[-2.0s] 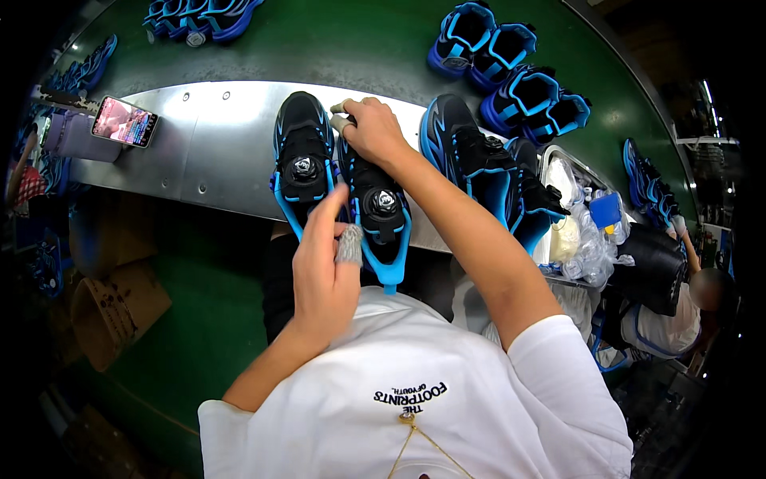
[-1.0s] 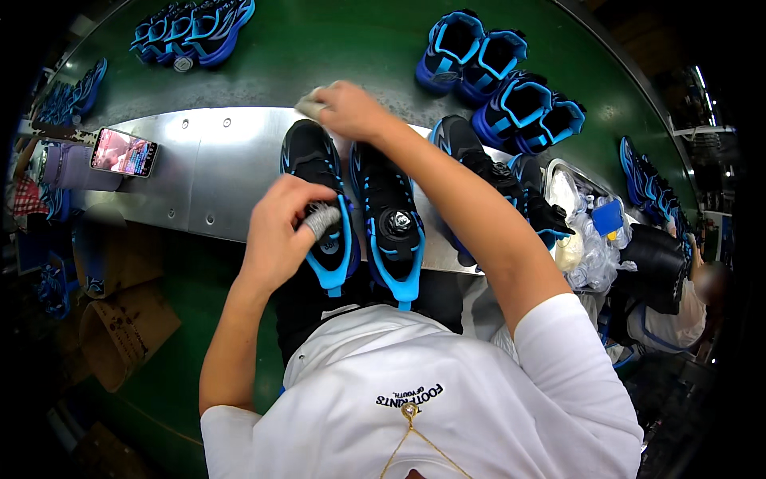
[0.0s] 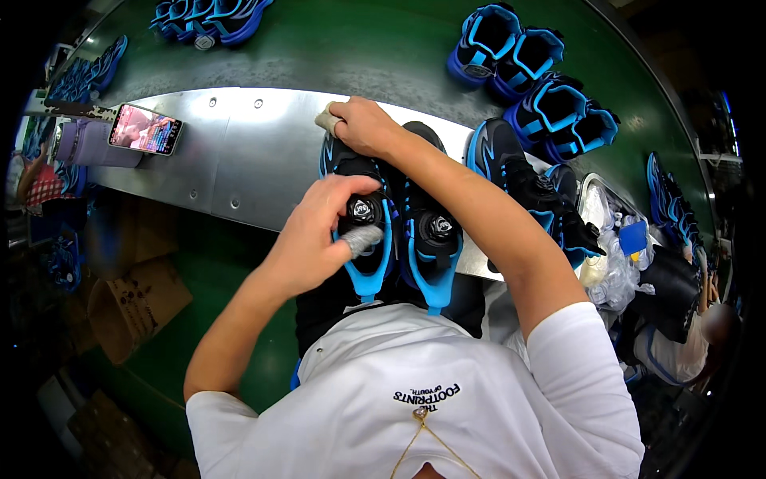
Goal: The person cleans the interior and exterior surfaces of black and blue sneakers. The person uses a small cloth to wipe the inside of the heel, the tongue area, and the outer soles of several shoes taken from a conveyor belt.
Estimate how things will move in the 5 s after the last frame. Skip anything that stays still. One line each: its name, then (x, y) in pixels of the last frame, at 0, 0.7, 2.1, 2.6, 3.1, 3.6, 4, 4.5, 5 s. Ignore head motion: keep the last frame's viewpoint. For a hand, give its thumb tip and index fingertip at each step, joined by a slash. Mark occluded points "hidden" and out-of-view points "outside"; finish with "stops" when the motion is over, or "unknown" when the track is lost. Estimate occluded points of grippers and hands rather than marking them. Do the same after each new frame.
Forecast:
black and blue sneaker: (359, 210) (354, 208) (347, 199) (355, 202) (365, 205) (308, 106) outside (271, 6) (271, 6)
black and blue sneaker: (431, 218) (431, 218) (431, 218) (417, 207) (423, 210) (375, 134) (341, 2) (320, 2) (320, 2)
black and blue sneaker: (483, 44) (483, 44) (483, 44) (483, 44) (483, 44) (483, 44) (483, 44) (413, 46) (384, 210)
black and blue sneaker: (525, 62) (525, 62) (525, 62) (525, 62) (525, 62) (525, 62) (525, 62) (462, 84) (438, 203)
black and blue sneaker: (545, 110) (545, 110) (545, 110) (545, 110) (545, 110) (500, 89) (565, 89) (596, 93) (596, 93)
black and blue sneaker: (583, 134) (583, 134) (583, 134) (583, 134) (583, 134) (554, 99) (601, 112) (625, 123) (625, 123)
left hand: (367, 234)/(374, 191) (351, 225)/(357, 189) (355, 256)/(369, 237) (407, 245)/(426, 260) (403, 296)/(413, 276) (360, 176)/(355, 135) (307, 7)/outside (450, 124)/(417, 99) (358, 222)/(359, 179)
right hand: (326, 121)/(329, 121) (323, 121)/(327, 118) (361, 228)/(347, 204) (389, 120)/(394, 104) (393, 129)/(394, 117) (493, 116)/(511, 95) (567, 119)/(579, 105) (549, 144)/(542, 117) (450, 204)/(426, 179)

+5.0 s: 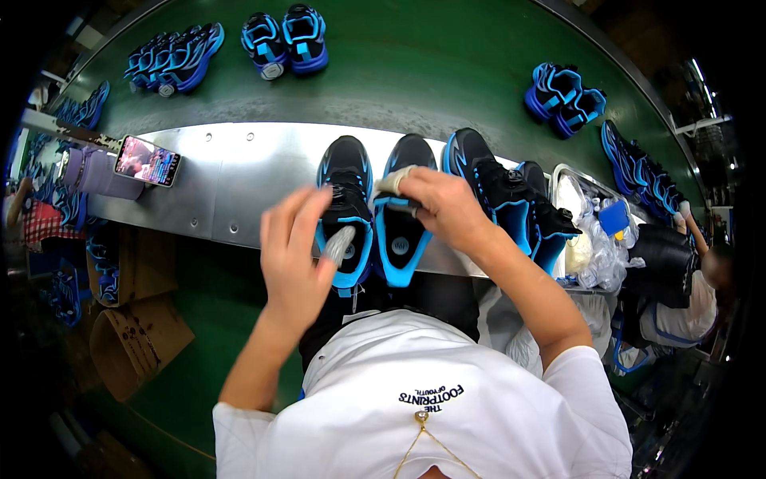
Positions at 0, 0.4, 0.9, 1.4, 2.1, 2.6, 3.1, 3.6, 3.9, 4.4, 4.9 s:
black and blue sneaker: (345, 213) (337, 207) (335, 211) (338, 189) (341, 188) (341, 197) (350, 193) stops
black and blue sneaker: (406, 210) (399, 226) (402, 239) (401, 187) (413, 184) (401, 199) (405, 196) stops
left hand: (333, 233)/(327, 194) (369, 219)/(380, 195) (365, 254)/(370, 228) (403, 242)/(376, 180) (398, 226)/(372, 174) (364, 201)/(371, 190) (368, 196)/(371, 178) (358, 206)/(367, 178) (352, 206)/(361, 174) (351, 206)/(363, 183) (352, 203)/(357, 175)
right hand: (418, 210)/(390, 189) (420, 217)/(400, 184) (432, 273)/(399, 235) (424, 210)/(395, 178) (435, 217)/(410, 200) (427, 213)/(402, 200) (432, 219)/(411, 194) (427, 215)/(405, 187) (420, 217)/(402, 190) (422, 217)/(415, 202) (418, 216)/(400, 187)

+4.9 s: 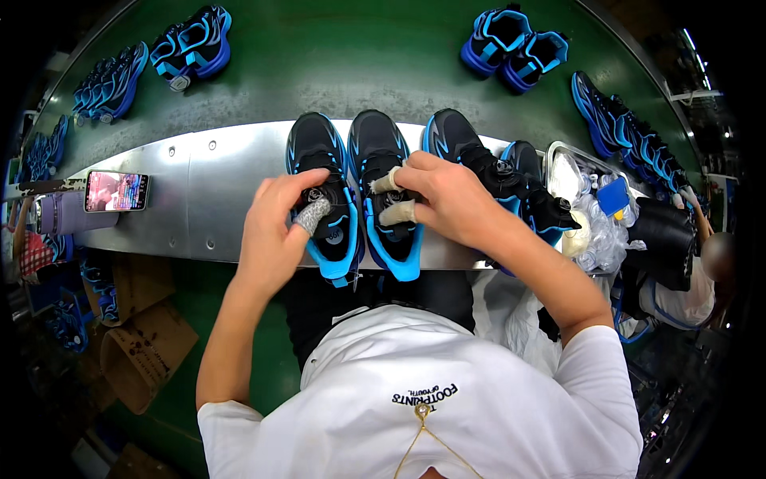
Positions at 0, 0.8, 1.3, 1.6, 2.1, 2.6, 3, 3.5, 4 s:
black and blue sneaker: (323, 198) (324, 193) (337, 205) (337, 210) (340, 210) (340, 208) (339, 204) (337, 208) (339, 197)
black and blue sneaker: (387, 194) (397, 202) (401, 206) (401, 206) (401, 206) (401, 206) (401, 206) (401, 206) (402, 200)
black and blue sneaker: (469, 162) (469, 162) (469, 162) (469, 162) (469, 162) (469, 162) (469, 162) (469, 162) (477, 194)
black and blue sneaker: (535, 194) (535, 194) (535, 194) (535, 194) (535, 194) (535, 194) (535, 194) (535, 194) (528, 233)
left hand: (323, 209)/(325, 178) (372, 251)/(381, 240) (325, 212)/(328, 173) (334, 213)/(340, 172) (340, 228)/(341, 200) (330, 194)/(341, 194) (339, 209)/(328, 199) (328, 272)/(332, 265) (395, 290)/(400, 256)
right hand: (397, 215)/(375, 185) (412, 224)/(390, 175) (312, 134)/(317, 102) (298, 153)/(298, 123) (298, 162)/(292, 132) (311, 138)/(308, 115) (356, 221)/(342, 188) (346, 230)/(312, 208) (458, 147)/(447, 122)

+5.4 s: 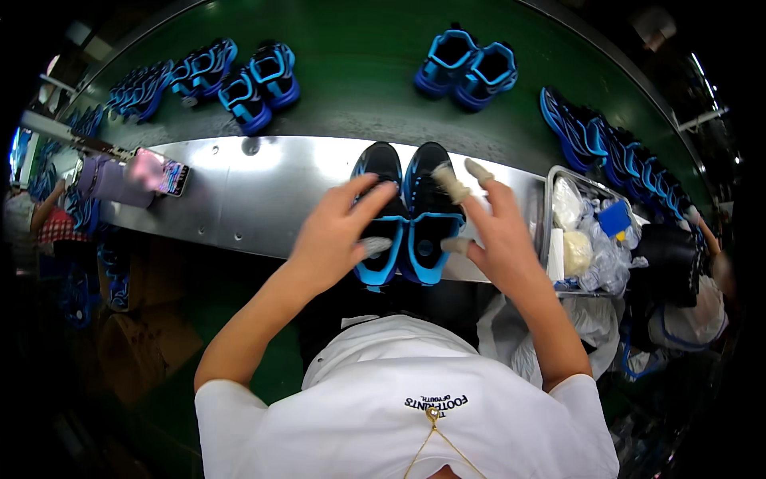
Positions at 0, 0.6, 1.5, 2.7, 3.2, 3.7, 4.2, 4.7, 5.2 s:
black and blue sneaker: (431, 213) (440, 225) (440, 228) (433, 234) (431, 232) (434, 233) stops
left hand: (372, 235)/(389, 193) (395, 236)/(405, 230) (403, 227)/(410, 216) (384, 230)/(400, 210) (418, 297)/(439, 287) (429, 275)/(440, 273) (439, 272)/(450, 268) (440, 272)/(450, 267) (433, 276)/(448, 264)
right hand: (457, 228)/(454, 191) (459, 236)/(434, 215) (453, 249)/(448, 229) (434, 247)/(438, 227) (436, 257)/(429, 232) (450, 257)/(439, 233) (447, 252)/(437, 226) (443, 261)/(434, 239) (442, 251)/(434, 238)

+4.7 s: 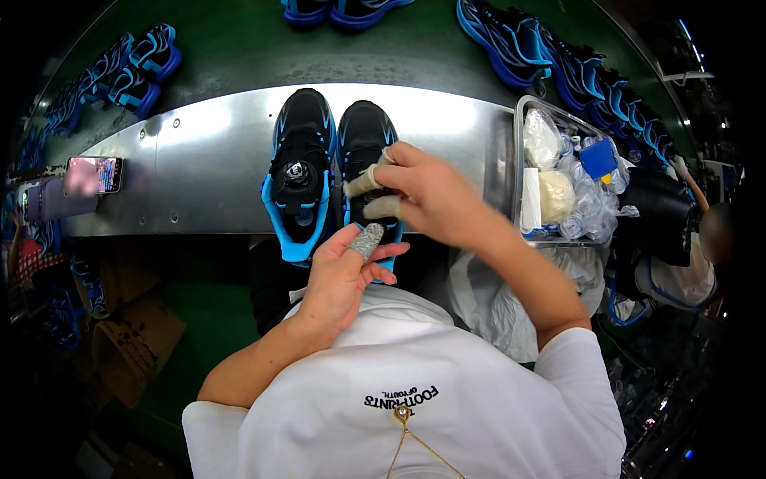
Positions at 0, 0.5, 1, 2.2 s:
black and blue sneaker: (300, 174) (300, 174) (300, 174) (317, 180)
left hand: (373, 237)/(388, 227) (367, 241)/(386, 223) (371, 243)/(391, 226) (306, 182)/(308, 136)
right hand: (373, 224)/(359, 197) (372, 211)/(360, 196) (388, 208)/(370, 175) (284, 127)/(283, 97)

